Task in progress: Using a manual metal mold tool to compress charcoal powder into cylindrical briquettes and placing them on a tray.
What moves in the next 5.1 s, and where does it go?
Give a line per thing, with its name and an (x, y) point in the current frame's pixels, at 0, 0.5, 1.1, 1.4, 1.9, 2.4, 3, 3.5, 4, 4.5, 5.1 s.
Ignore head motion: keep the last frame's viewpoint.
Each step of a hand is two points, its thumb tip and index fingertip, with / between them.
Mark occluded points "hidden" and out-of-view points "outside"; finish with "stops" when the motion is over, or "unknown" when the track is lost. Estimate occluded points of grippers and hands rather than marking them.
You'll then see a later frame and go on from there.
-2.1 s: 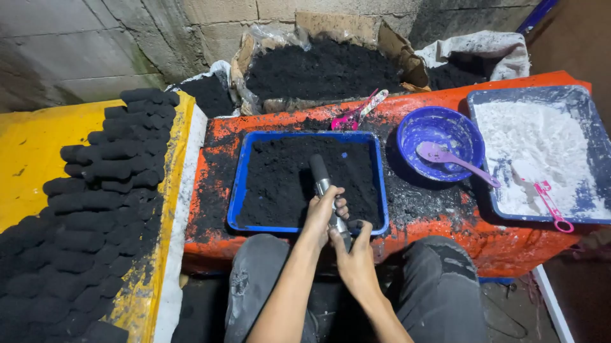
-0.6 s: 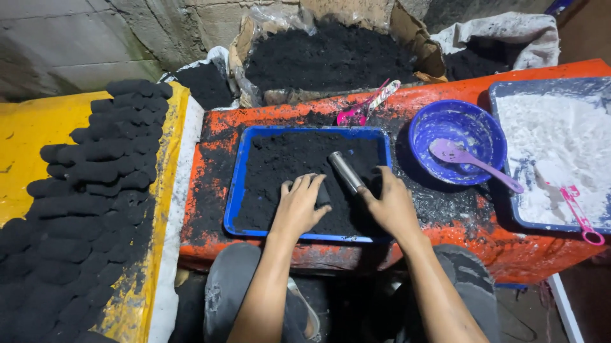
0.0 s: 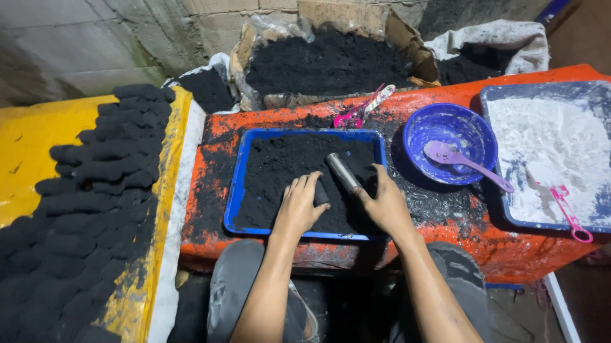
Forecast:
metal tube mold: (343, 173) (338, 179) (340, 179) (343, 179) (342, 176) (332, 166) (307, 181) (338, 175) (329, 173) (321, 167) (323, 202)
black plunger rod: (368, 195) (371, 192) (370, 197) (370, 197) (364, 198) (367, 186) (350, 190) (398, 172) (390, 168) (397, 166) (376, 180)
cylindrical charcoal briquette: (321, 192) (205, 169) (69, 199) (75, 203) hidden hidden hidden hidden hidden hidden hidden
left hand: (326, 206)/(320, 175) (222, 173)/(193, 144) (93, 205)/(46, 188) (93, 209)/(47, 189) (58, 127)/outside (318, 172)/(293, 151) (298, 164)/(292, 172) (311, 174)/(307, 171) (321, 175)/(321, 169) (302, 165)/(304, 165) (337, 214)/(330, 206)
right hand: (356, 187)/(371, 166) (353, 193)/(369, 172) (352, 196)/(368, 172) (353, 199)/(367, 173) (353, 209)/(363, 184) (356, 187)/(365, 172) (338, 197)/(357, 178) (399, 175)/(418, 158) (396, 165)/(405, 159) (430, 158)/(428, 165) (404, 162)/(404, 151)

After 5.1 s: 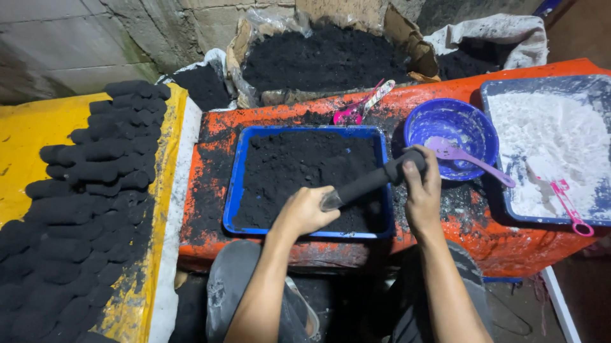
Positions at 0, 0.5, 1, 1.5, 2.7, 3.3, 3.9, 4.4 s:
metal tube mold: (326, 202) (312, 199) (304, 185) (290, 182) (277, 164) (267, 163) (279, 166) (283, 166)
black plunger rod: (379, 178) (368, 182) (361, 179) (387, 157) (361, 173) stops
left hand: (340, 214)/(333, 206) (315, 207)/(319, 196) (299, 195)/(305, 184) (293, 192)/(290, 189) (286, 169)/(280, 164) (277, 167)/(271, 162) (290, 170)/(282, 164) (295, 167)/(285, 163)
right hand: (410, 160)/(409, 149) (394, 161)/(395, 162) (390, 162)/(391, 186) (410, 168)/(418, 148) (314, 173)/(312, 170) (293, 192)/(286, 165) (332, 183)/(323, 159) (323, 200)/(315, 182)

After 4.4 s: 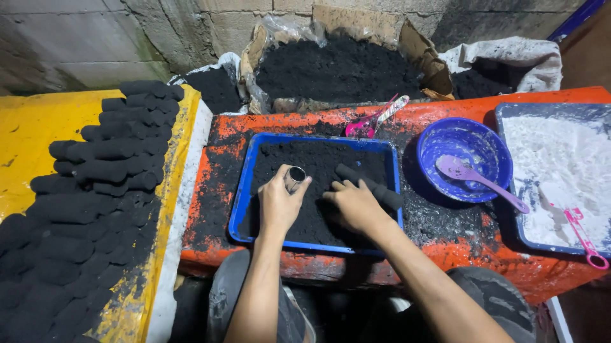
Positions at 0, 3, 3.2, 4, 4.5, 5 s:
metal tube mold: (295, 178) hidden hidden (305, 191) (294, 182) (294, 180)
right hand: (333, 214)/(325, 196) outside outside (337, 216)/(331, 194) (341, 181)/(349, 167) (327, 208)/(323, 175)

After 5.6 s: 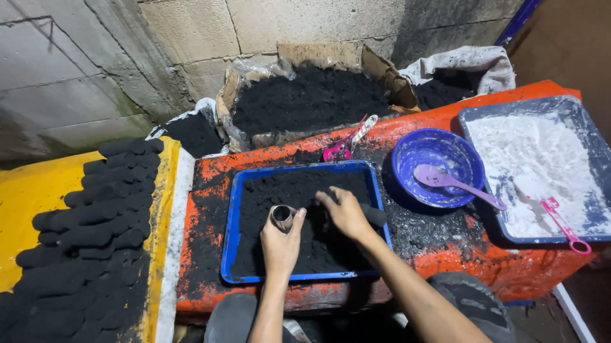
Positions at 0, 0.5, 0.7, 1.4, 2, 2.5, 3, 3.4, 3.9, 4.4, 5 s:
metal tube mold: (283, 217) (291, 220) (291, 220) (291, 219) (251, 215) (239, 217) (244, 213) (264, 211) stops
left hand: (302, 211)/(294, 214) (309, 214)/(300, 218) (309, 215)/(301, 217) (308, 215)/(299, 214) (275, 205)/(265, 200) (262, 204)/(255, 203) (267, 201)/(260, 201) (283, 204)/(275, 203) stops
right hand: (317, 194)/(317, 202) (324, 184)/(326, 191) (323, 182)/(325, 194) (321, 184)/(323, 187) (296, 253)/(285, 236) (285, 249)/(279, 209) (285, 249)/(275, 231) (304, 200)/(307, 195) (310, 202)/(304, 196) (318, 235)/(307, 231) (320, 203)/(315, 188)

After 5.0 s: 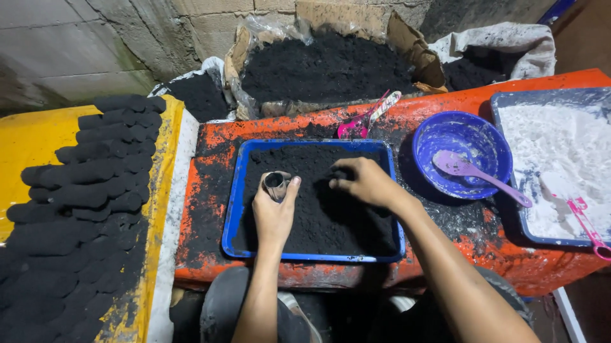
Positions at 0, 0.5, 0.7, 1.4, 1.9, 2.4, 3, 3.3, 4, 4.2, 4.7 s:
metal tube mold: (275, 184) (276, 185) (276, 185) (284, 185) (278, 185) (305, 190) (321, 194) (318, 194) (304, 194) stops
left hand: (295, 179)/(287, 178) (295, 180)/(287, 179) (297, 179)/(289, 179) (304, 181)/(295, 178) (299, 180)/(291, 179) (323, 189)/(313, 183) (327, 204)/(322, 192) (329, 200)/(322, 186) (324, 201)/(310, 191) stops
right hand: (335, 183)/(331, 166) (340, 181)/(336, 171) (339, 204)/(332, 173) (312, 230)/(302, 209) (325, 172)/(328, 165) (338, 145)/(343, 146) (334, 128)/(317, 140) (324, 136)/(314, 144) (339, 237)/(343, 200) (338, 243)/(335, 213) (339, 174)/(340, 182)

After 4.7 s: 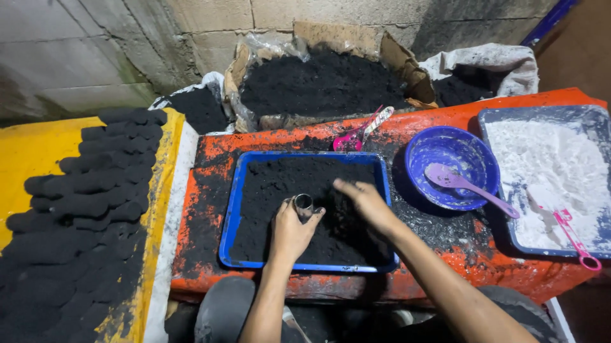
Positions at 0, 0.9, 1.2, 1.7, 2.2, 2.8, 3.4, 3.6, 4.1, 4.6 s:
metal tube mold: (304, 206) (314, 208) (313, 209) (308, 207) (294, 206) (297, 203) (305, 204) (303, 204) (295, 206) (289, 204)
left hand: (322, 212)/(306, 204) (320, 218)/(313, 214) (326, 215)/(313, 208) (323, 214)/(312, 205) (311, 216)/(301, 208) (314, 212)/(301, 207) (313, 216)/(302, 203) (314, 214)/(301, 201) (309, 217)/(299, 203) (308, 213)/(297, 209)
right hand: (335, 186)/(336, 194) (328, 138)/(320, 171) (327, 137)/(306, 160) (306, 163)/(299, 168) (314, 248)/(312, 218) (325, 175)/(327, 173) (315, 149)/(317, 166) (311, 141)/(305, 161) (307, 197)/(303, 173) (321, 248)/(315, 224)

